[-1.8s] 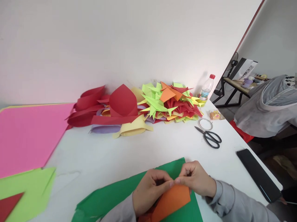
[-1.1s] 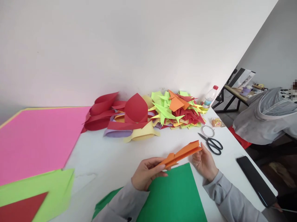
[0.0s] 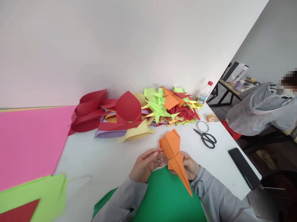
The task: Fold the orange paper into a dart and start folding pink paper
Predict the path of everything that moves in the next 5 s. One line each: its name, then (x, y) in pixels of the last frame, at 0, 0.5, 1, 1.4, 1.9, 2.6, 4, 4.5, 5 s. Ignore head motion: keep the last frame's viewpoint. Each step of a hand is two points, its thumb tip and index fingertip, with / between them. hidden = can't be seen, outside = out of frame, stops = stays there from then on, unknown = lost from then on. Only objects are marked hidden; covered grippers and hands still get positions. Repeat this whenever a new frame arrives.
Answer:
orange paper dart: (174, 155) (170, 158) (167, 161) (161, 178) (172, 158) (186, 150) (192, 147) stops
left hand: (160, 153)/(162, 151) (158, 155)/(151, 146) (138, 145)/(145, 143) (154, 158)/(152, 155) (151, 148)/(153, 148) (168, 174)/(164, 170) (159, 159)/(161, 157) (159, 159)/(160, 159) (157, 159)/(161, 155)
right hand: (174, 165)/(169, 158) (173, 168)/(166, 159) (174, 173)/(165, 160) (178, 183)/(162, 169) (177, 170)/(169, 159) (175, 162)/(177, 152) (182, 151)/(183, 141) stops

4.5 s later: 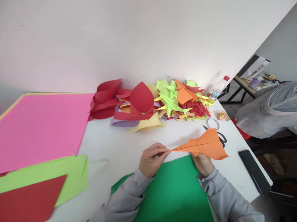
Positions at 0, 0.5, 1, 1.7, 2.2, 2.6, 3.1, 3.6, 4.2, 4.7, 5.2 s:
orange paper dart: (203, 144) (204, 144) (196, 144) (193, 139) (198, 94) (202, 62) (210, 63) (178, 77) (161, 96) (160, 95) (173, 83)
left hand: (169, 152)/(171, 153) (168, 152)/(172, 149) (177, 167)/(178, 150) (160, 139)/(170, 140) (163, 141)/(170, 142) (166, 145)/(171, 144) stops
right hand: (193, 148)/(193, 137) (193, 148)/(193, 138) (185, 156)/(185, 148) (183, 148)/(185, 139) unknown

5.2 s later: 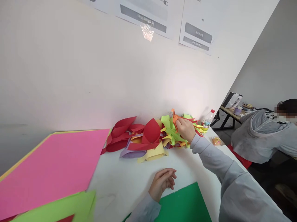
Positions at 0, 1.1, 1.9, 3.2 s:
orange paper dart: (175, 118) (178, 123) (179, 124) (178, 125)
right hand: (177, 124)/(176, 127) (180, 126)/(181, 129) (176, 132)/(179, 132) (175, 178)/(173, 178)

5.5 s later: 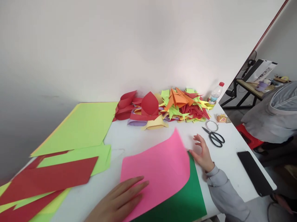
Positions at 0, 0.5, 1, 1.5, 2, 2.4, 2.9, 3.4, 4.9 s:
pink paper sheet: (155, 174) (162, 179) (163, 176) (164, 171) (176, 173) (182, 171) (180, 174) (180, 169) (184, 173)
left hand: (130, 205)/(150, 197) (128, 215)/(142, 197) (134, 217)/(148, 201) (123, 211)/(138, 197) (154, 211)/(164, 207) (145, 193)/(152, 190) (153, 185)/(154, 179) (155, 178)/(154, 179) (168, 203)/(166, 185)
right hand: (190, 150)/(197, 134) (203, 171)/(191, 166) (203, 180)/(194, 175) (204, 174)/(200, 159) (189, 204)/(183, 198) (195, 191)/(199, 202) (197, 176)/(200, 188) (186, 179)/(198, 189) (195, 171)/(196, 168)

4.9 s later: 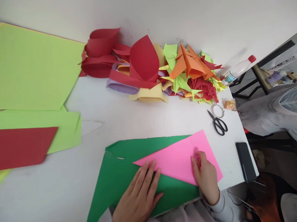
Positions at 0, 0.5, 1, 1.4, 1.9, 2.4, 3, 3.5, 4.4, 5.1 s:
pink paper sheet: (184, 159) (186, 158) (186, 155) (179, 150) (179, 148) (174, 140) (172, 136) (172, 137) (176, 138) (176, 138)
left hand: (162, 189)/(160, 169) (160, 181)/(159, 162) (159, 166)/(167, 155) (152, 157)/(162, 149) (150, 152)/(161, 145) (144, 144)/(158, 135) (142, 143)/(157, 132) (144, 143)/(158, 131) (146, 141)/(146, 132) (146, 141)/(146, 133)
right hand: (194, 157)/(194, 153) (194, 156)/(193, 147) (195, 156)/(193, 147) (194, 161)/(191, 142) (189, 142)/(185, 136) (191, 128)/(184, 124) (187, 129)/(183, 122) (184, 130)/(182, 123) (186, 132)/(183, 122) (186, 132)/(183, 122)

